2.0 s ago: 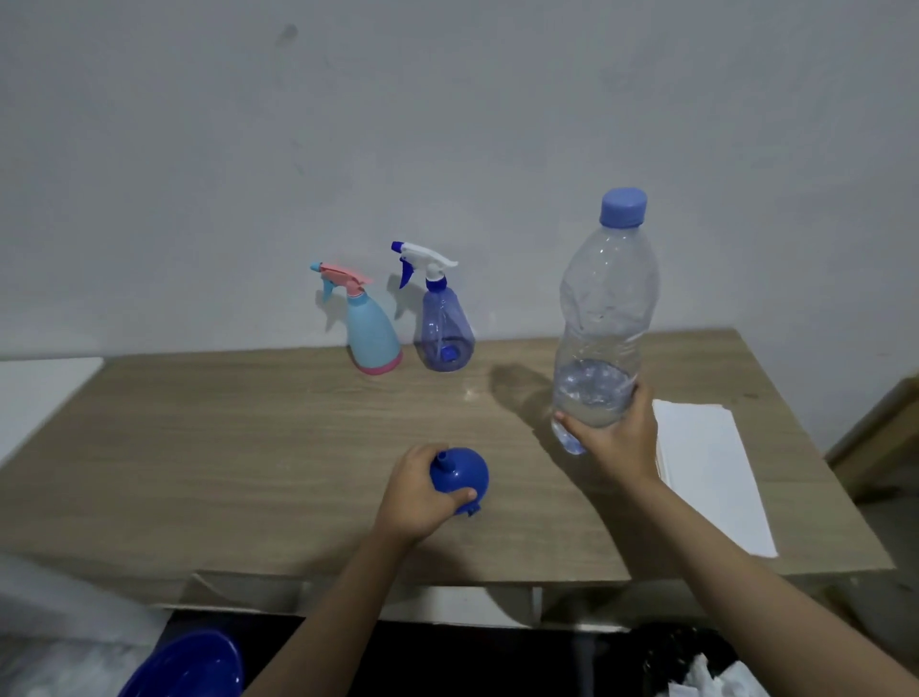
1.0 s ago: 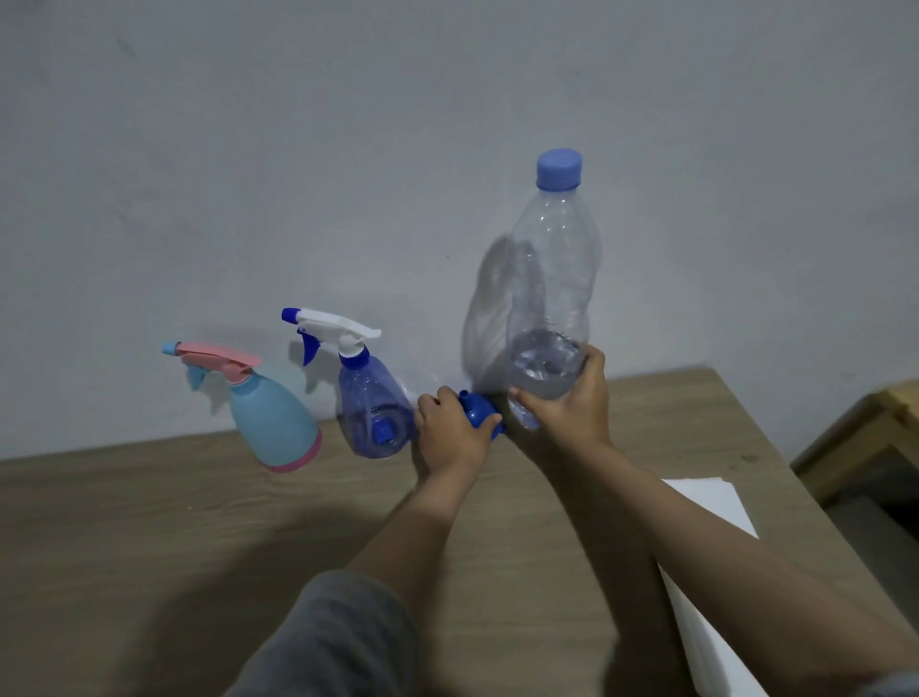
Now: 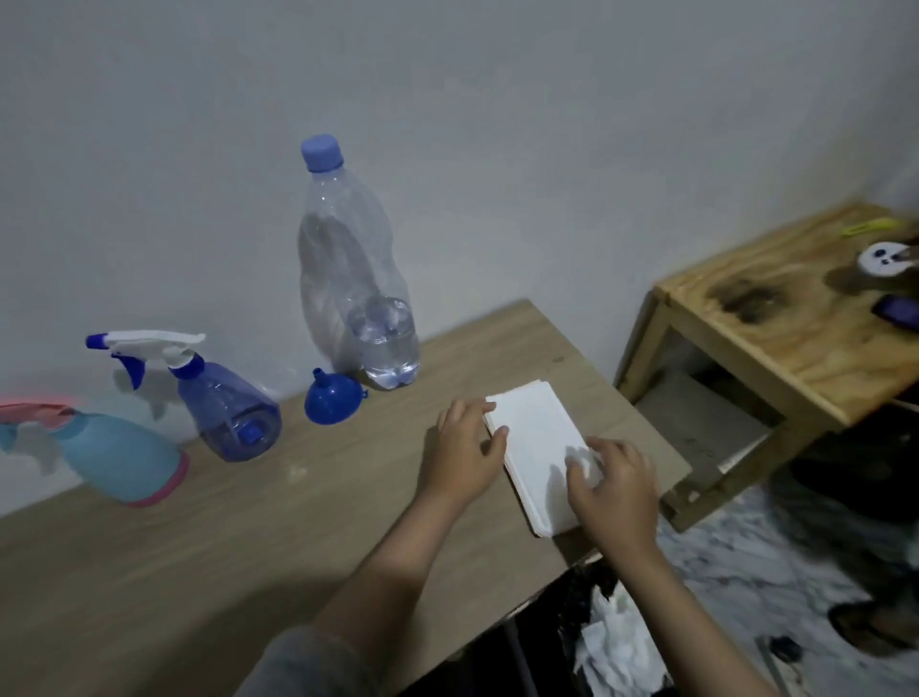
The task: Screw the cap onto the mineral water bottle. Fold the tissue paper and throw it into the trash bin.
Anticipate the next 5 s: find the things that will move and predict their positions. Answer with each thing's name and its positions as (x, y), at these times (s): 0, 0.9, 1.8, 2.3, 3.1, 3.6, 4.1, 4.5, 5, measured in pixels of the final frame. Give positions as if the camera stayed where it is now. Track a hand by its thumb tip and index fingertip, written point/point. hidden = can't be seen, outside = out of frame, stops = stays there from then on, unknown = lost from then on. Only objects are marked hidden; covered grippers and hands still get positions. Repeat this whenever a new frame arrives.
white tissue sheet: (543, 454) (554, 460) (561, 454) (572, 443) (584, 421) (583, 399) (593, 393) (578, 371) (355, 468)
left hand: (503, 428)/(495, 408) (560, 434)/(579, 416) (537, 393)/(548, 394) (540, 363)/(552, 362) (526, 340)/(537, 344) (527, 324)/(541, 329) (541, 297)/(556, 302) (510, 322)/(532, 327) (279, 440)/(293, 425)
right hand: (571, 462)/(585, 446) (601, 477)/(605, 482) (597, 452)/(595, 454) (618, 431)/(616, 437) (623, 388)/(620, 395) (628, 366)/(625, 370) (662, 337)/(654, 343) (644, 353)/(637, 364) (373, 503)/(381, 514)

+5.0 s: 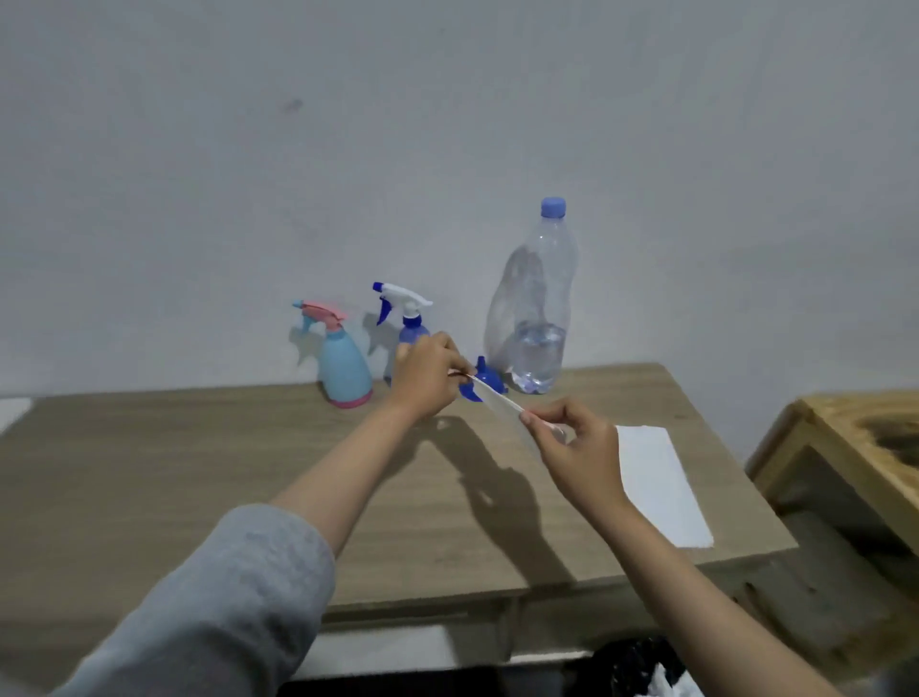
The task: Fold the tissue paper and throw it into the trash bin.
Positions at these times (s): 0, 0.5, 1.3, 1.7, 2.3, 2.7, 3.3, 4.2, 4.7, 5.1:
white tissue sheet: (504, 410) (193, 441) (103, 527) (140, 517) (281, 484) (392, 467) (530, 485) (323, 534) (203, 548) (263, 568)
left hand: (464, 372)/(475, 367) (164, 416)/(173, 412) (62, 533)/(86, 501) (96, 524)/(124, 489) (248, 481)/(269, 452) (362, 459)/(379, 434) (504, 471)/(525, 453) (288, 532)/(317, 507) (167, 563)/(193, 533) (245, 585)/(247, 580)
right hand: (526, 416)/(530, 424) (200, 457)/(209, 463) (40, 553)/(89, 513) (73, 547)/(126, 503) (236, 503)/(274, 465) (360, 479)/(387, 447) (506, 497)/(531, 467) (272, 571)/(318, 523) (165, 592)/(192, 554) (292, 594)/(288, 593)

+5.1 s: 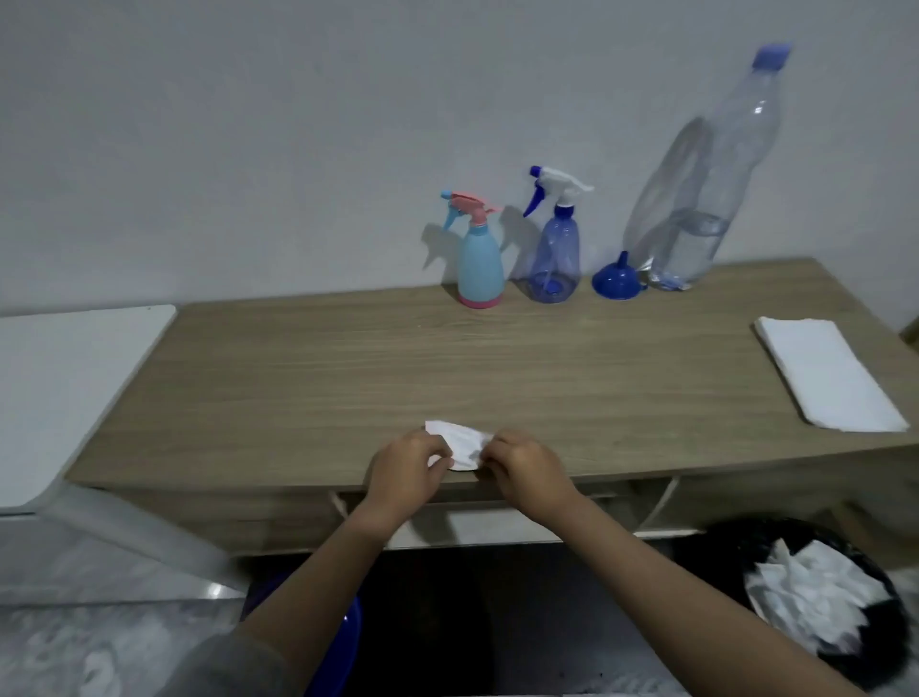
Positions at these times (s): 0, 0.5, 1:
white tissue sheet: (462, 446) (786, 512) (867, 589)
left hand: (449, 460)/(449, 456) (774, 524)/(767, 505) (850, 602)/(837, 578)
right hand: (495, 468)/(489, 467) (830, 527)/(816, 517) (917, 626)/(899, 612)

